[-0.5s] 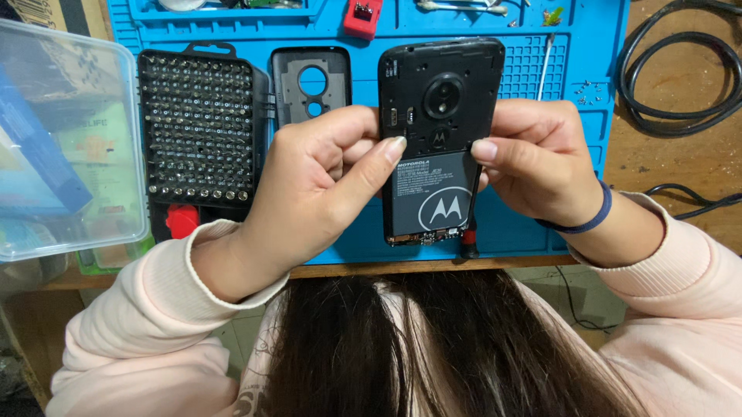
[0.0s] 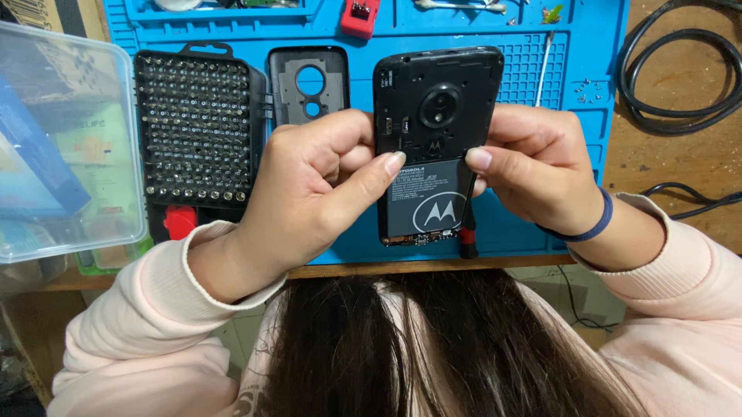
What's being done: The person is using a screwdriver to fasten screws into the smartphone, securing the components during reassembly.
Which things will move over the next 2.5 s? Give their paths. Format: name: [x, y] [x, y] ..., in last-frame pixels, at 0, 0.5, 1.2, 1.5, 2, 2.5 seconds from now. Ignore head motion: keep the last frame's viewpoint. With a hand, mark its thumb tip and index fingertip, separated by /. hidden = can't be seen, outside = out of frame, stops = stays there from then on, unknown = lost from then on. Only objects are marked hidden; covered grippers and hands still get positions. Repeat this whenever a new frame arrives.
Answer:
black Motorola smartphone with exposed battery: [432, 152] [428, 174] [438, 192] [435, 186] [424, 212] [419, 216]
left hand: [395, 155]/[342, 184] [415, 184]/[361, 187] [402, 158]/[350, 197] [394, 148]/[349, 194] [419, 188]/[373, 221] [423, 185]/[349, 214]
right hand: [474, 155]/[453, 147] [466, 176]/[450, 167] [450, 180]/[450, 166] [491, 144]/[496, 176] [447, 184]/[434, 182] [474, 175]/[459, 201]

